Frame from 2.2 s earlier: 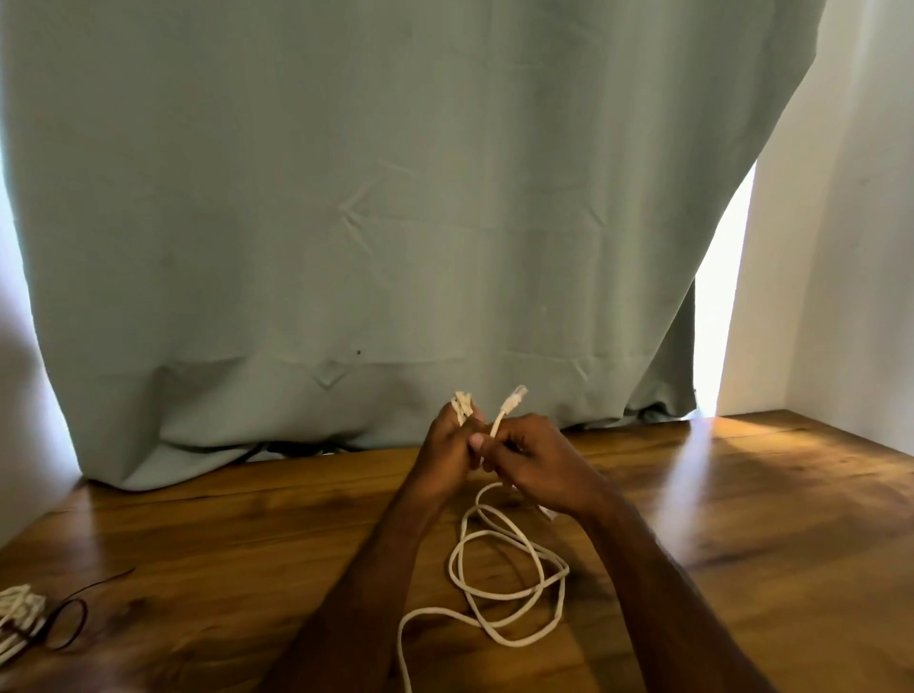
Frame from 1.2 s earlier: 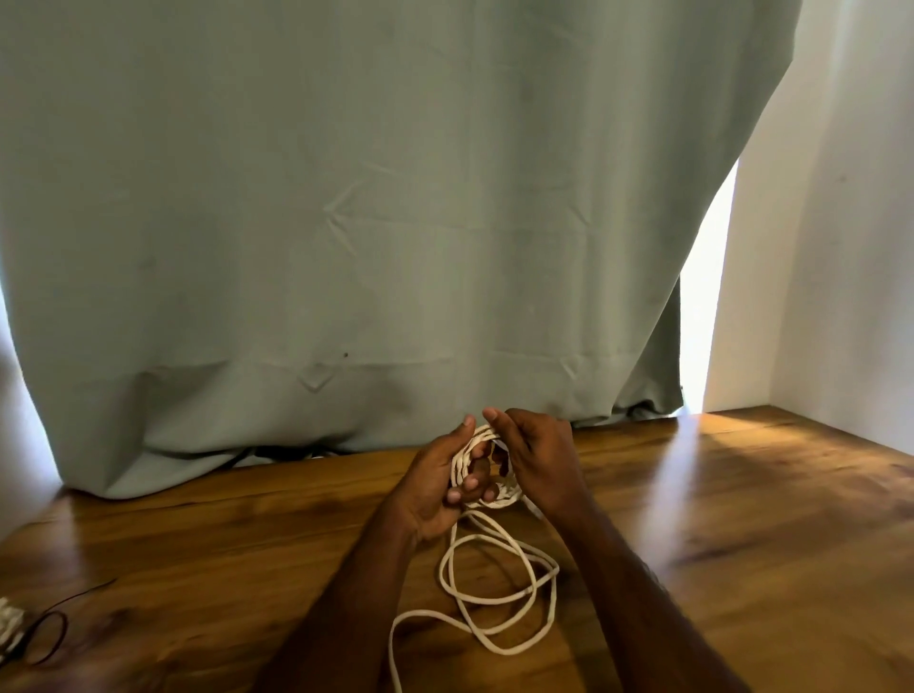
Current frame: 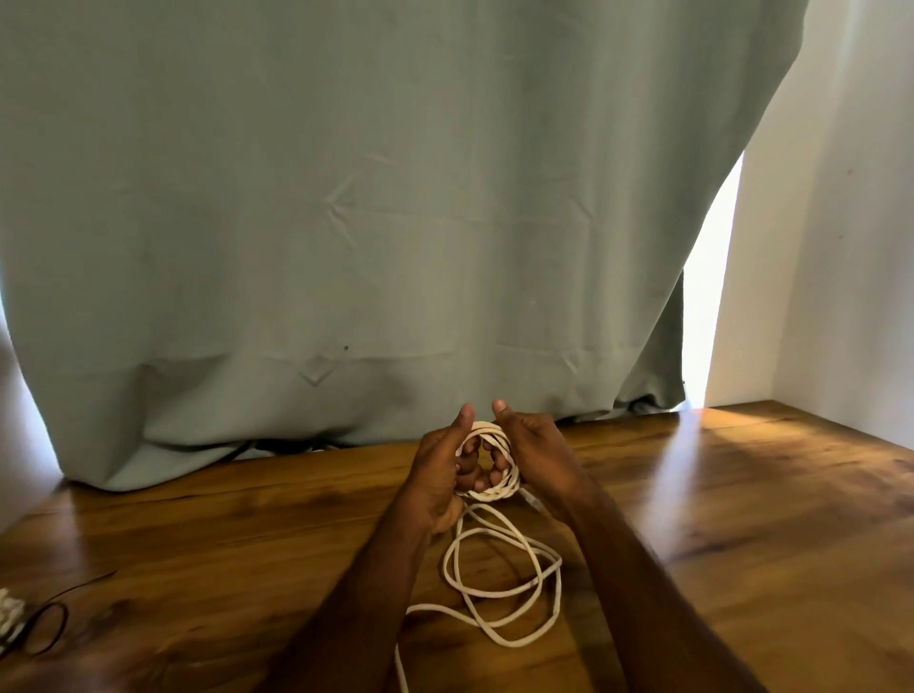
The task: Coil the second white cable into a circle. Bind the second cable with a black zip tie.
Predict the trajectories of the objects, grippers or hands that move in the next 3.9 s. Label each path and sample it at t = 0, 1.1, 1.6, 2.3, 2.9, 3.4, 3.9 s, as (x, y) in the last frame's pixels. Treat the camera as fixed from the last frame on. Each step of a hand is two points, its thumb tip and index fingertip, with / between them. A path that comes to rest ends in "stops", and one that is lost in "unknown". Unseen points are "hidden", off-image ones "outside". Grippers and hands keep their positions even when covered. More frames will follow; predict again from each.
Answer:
white ethernet cable: (487, 460) (471, 453) (213, 518) outside (93, 520) (318, 480) (305, 487)
black zip tie: (50, 617) (50, 617) (50, 617) (50, 617) (201, 523) (332, 478) (337, 456)
left hand: (476, 411)/(487, 453) (465, 404)/(468, 446) (186, 464)/(197, 486) outside (48, 480)/(66, 503) (329, 440)/(329, 465) (324, 481)/(314, 468)
right hand: (497, 399)/(484, 449) (485, 393)/(469, 433) (274, 535)/(272, 517) (82, 607)/(86, 615) (226, 512)/(219, 525) (347, 471)/(349, 479) (361, 458)/(365, 441)

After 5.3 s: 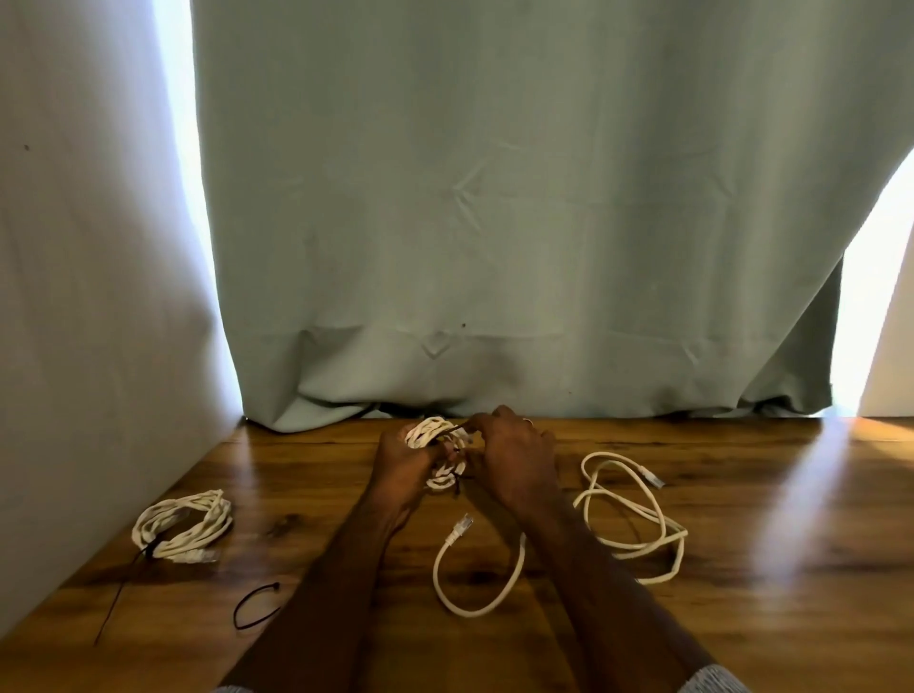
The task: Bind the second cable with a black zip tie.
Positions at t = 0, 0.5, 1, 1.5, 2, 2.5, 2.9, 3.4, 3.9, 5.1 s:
white ethernet cable: (438, 450) (424, 450) (419, 442) (440, 447) (450, 451) (454, 468) (480, 473) (470, 477) (465, 476) (465, 495)
black zip tie: (458, 437) (438, 449) (436, 495) (451, 419) (436, 396) (457, 402) (491, 425) (476, 418) (467, 423) (448, 460)
left hand: (454, 448)/(446, 423) (434, 427)/(434, 437) (371, 400)/(407, 421) (419, 410)/(425, 421) (436, 415)/(453, 437) (452, 423)/(469, 436) (486, 427)/(476, 464) (468, 430)/(476, 465) (464, 422)/(469, 453) (454, 437)/(469, 452)
right hand: (467, 450)/(466, 419) (453, 459)/(435, 453) (467, 483)/(450, 498) (472, 459)/(461, 471) (470, 449)/(471, 441) (452, 416)/(452, 415) (498, 394)/(494, 405) (493, 386)/(492, 380) (465, 428)/(469, 414) (453, 458)/(443, 444)

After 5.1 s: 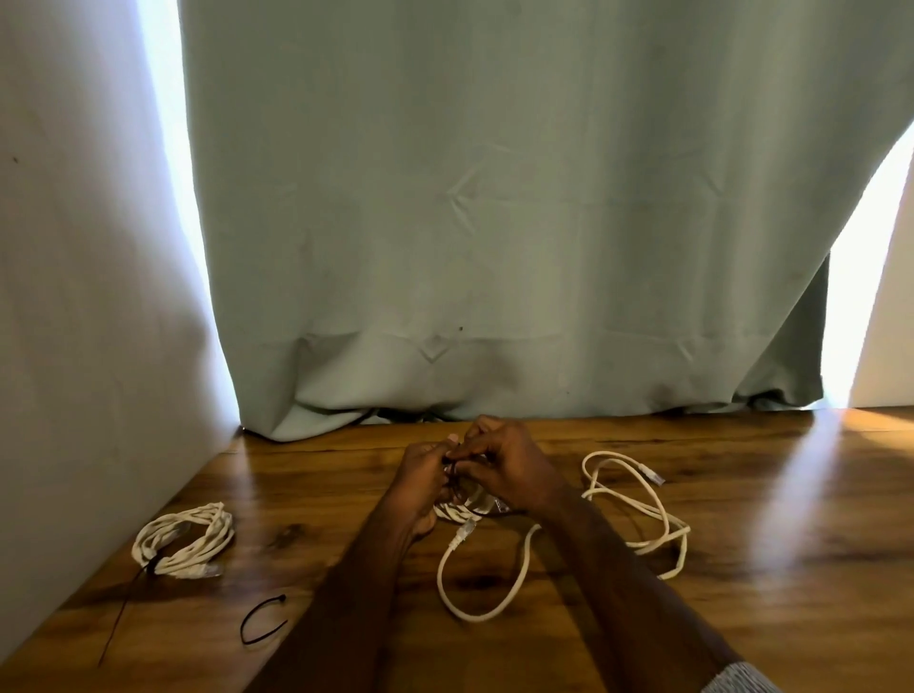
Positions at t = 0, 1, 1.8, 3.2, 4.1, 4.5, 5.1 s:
white ethernet cable: (468, 499) (476, 479) (485, 492) (458, 484) (464, 475) (472, 480) (489, 490)
black zip tie: (451, 464) (494, 430) (482, 432) (450, 441) (460, 442) (465, 441) (484, 441)
left hand: (455, 441)/(470, 455) (481, 443)/(488, 442) (480, 433)/(491, 444) (450, 440)/(452, 446) (456, 432)/(466, 437) (463, 433)/(477, 438) (482, 440)/(491, 451)
right hand: (456, 462)/(445, 448) (480, 425)/(484, 434) (475, 417)/(477, 430) (459, 455)/(448, 448) (457, 455)/(453, 454) (488, 432)/(462, 444) (485, 450)/(485, 437)

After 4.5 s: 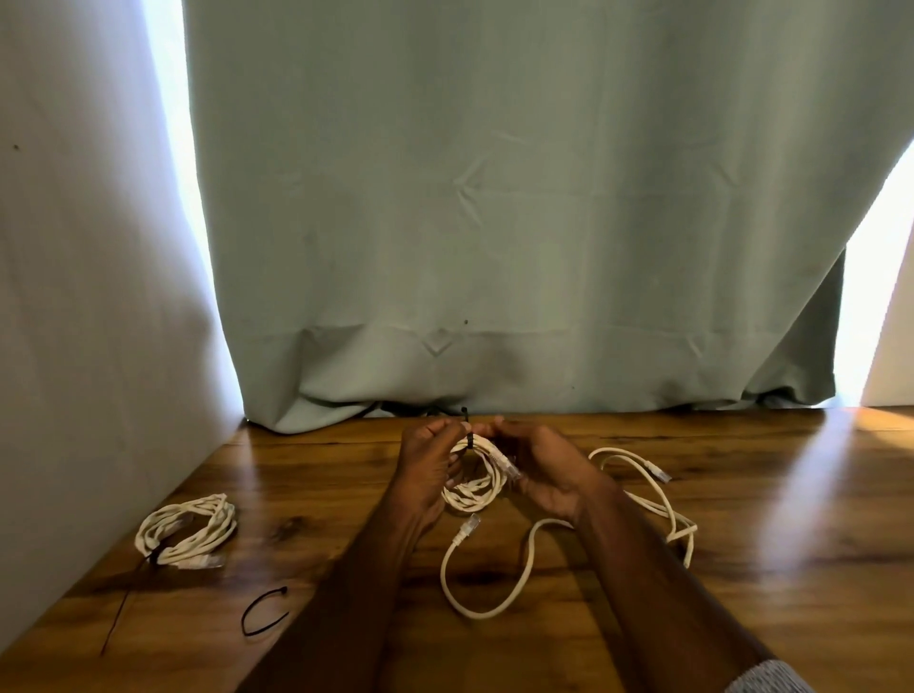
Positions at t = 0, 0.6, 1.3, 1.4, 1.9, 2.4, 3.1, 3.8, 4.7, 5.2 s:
white ethernet cable: (476, 476) (493, 485) (495, 479) (497, 483) (468, 482) (463, 472) (469, 471) (486, 482) (502, 475) (503, 477)
black zip tie: (468, 436) (488, 437) (489, 436) (488, 439) (458, 454) (451, 440) (462, 437) (485, 443) (514, 427) (509, 423)
left hand: (466, 428)/(481, 433) (486, 435)/(495, 447) (485, 435)/(490, 441) (482, 437)/(485, 447) (452, 440)/(461, 444) (454, 437)/(458, 440) (457, 428)/(465, 431) (481, 434)/(494, 440) (502, 444)/(513, 449) (499, 434)/(509, 438)
right hand: (492, 427)/(466, 438) (489, 446)/(489, 432) (501, 412)/(500, 410) (490, 415)/(489, 410) (462, 457)/(451, 445) (451, 459)/(448, 435) (463, 449)/(459, 438) (490, 439)/(486, 430) (516, 415)/(512, 417) (512, 413)/(511, 410)

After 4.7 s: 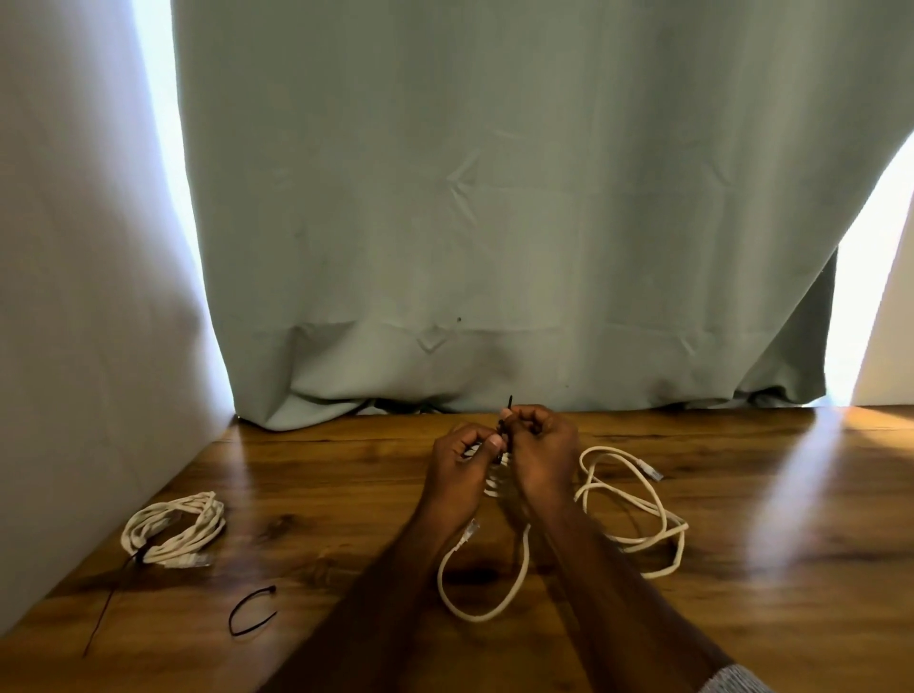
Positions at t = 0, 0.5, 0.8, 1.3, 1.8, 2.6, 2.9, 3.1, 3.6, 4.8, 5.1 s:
white ethernet cable: (494, 473) (495, 475) (495, 469) (494, 468) (493, 467) (485, 470) (481, 471) (479, 471) (481, 468) (480, 467) (473, 461)
black zip tie: (507, 424) (502, 421) (491, 432) (493, 427) (490, 426) (483, 430) (476, 432) (473, 433) (488, 422) (486, 413) (490, 406)
left hand: (495, 442)/(506, 447) (491, 431)/(502, 436) (485, 427)/(497, 437) (489, 424)/(502, 433) (485, 426)/(498, 434) (478, 430)/(491, 438) (474, 430)/(485, 439) (471, 428)/(483, 432) (485, 431)/(486, 410) (482, 440)/(488, 431) (476, 435)/(482, 426)
right hand: (508, 413)/(505, 414) (505, 411)/(504, 408) (509, 415)/(506, 403) (499, 419)/(493, 409) (499, 418)/(494, 407) (488, 422)/(483, 411) (484, 423)/(479, 413) (483, 422)/(476, 406) (496, 405)/(491, 406) (481, 420)/(476, 427) (485, 412)/(480, 429)

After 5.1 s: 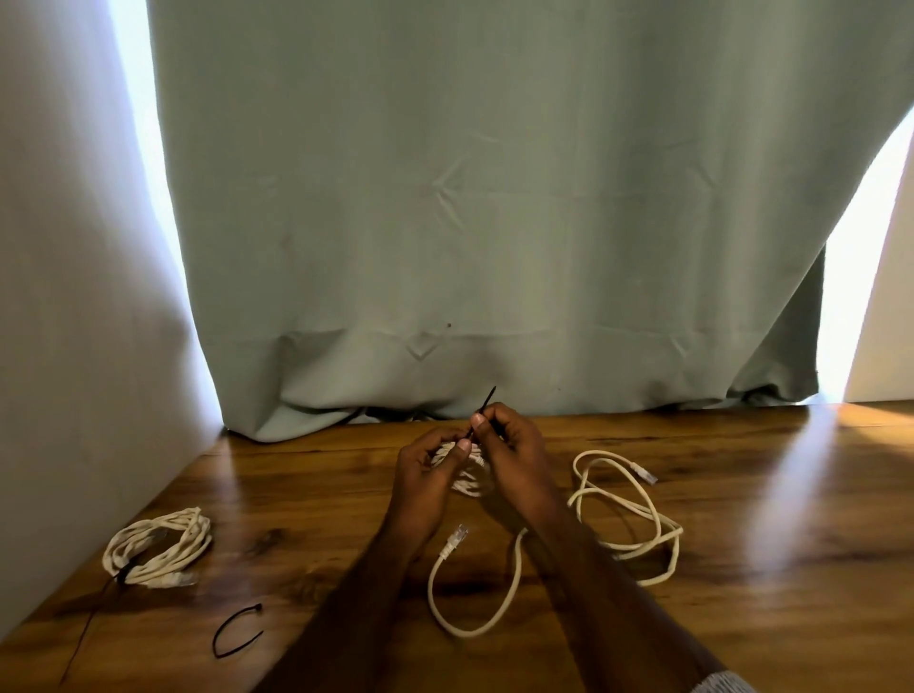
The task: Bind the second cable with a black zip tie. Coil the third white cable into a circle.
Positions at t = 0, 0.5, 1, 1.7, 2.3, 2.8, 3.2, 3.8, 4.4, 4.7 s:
white ethernet cable: (464, 469) (466, 460) (465, 456) (362, 480) (238, 515) (255, 511) stops
black zip tie: (480, 413) (488, 418) (485, 421) (353, 461) (221, 525) stops
white ethernet cable: (615, 526) (615, 526) (615, 526) (615, 526) (615, 526) (615, 526) (603, 521) (619, 484) (605, 476) (580, 472)
left hand: (466, 442)/(472, 433) (474, 449)/(478, 440) (471, 459)/(470, 455) (356, 464)/(355, 454) (198, 496)/(212, 483) (334, 484)/(344, 481) (430, 562)/(470, 559) (472, 430)/(492, 443) (455, 405)/(502, 411) (472, 413)/(471, 397)
right hand: (475, 419)/(471, 436) (484, 419)/(479, 438) (482, 426)/(472, 442) (350, 478)/(347, 470) (221, 535)/(235, 505) (379, 497)/(359, 489) (524, 553)/(496, 556) (521, 439)/(519, 384) (492, 456)/(499, 440) (461, 496)/(467, 488)

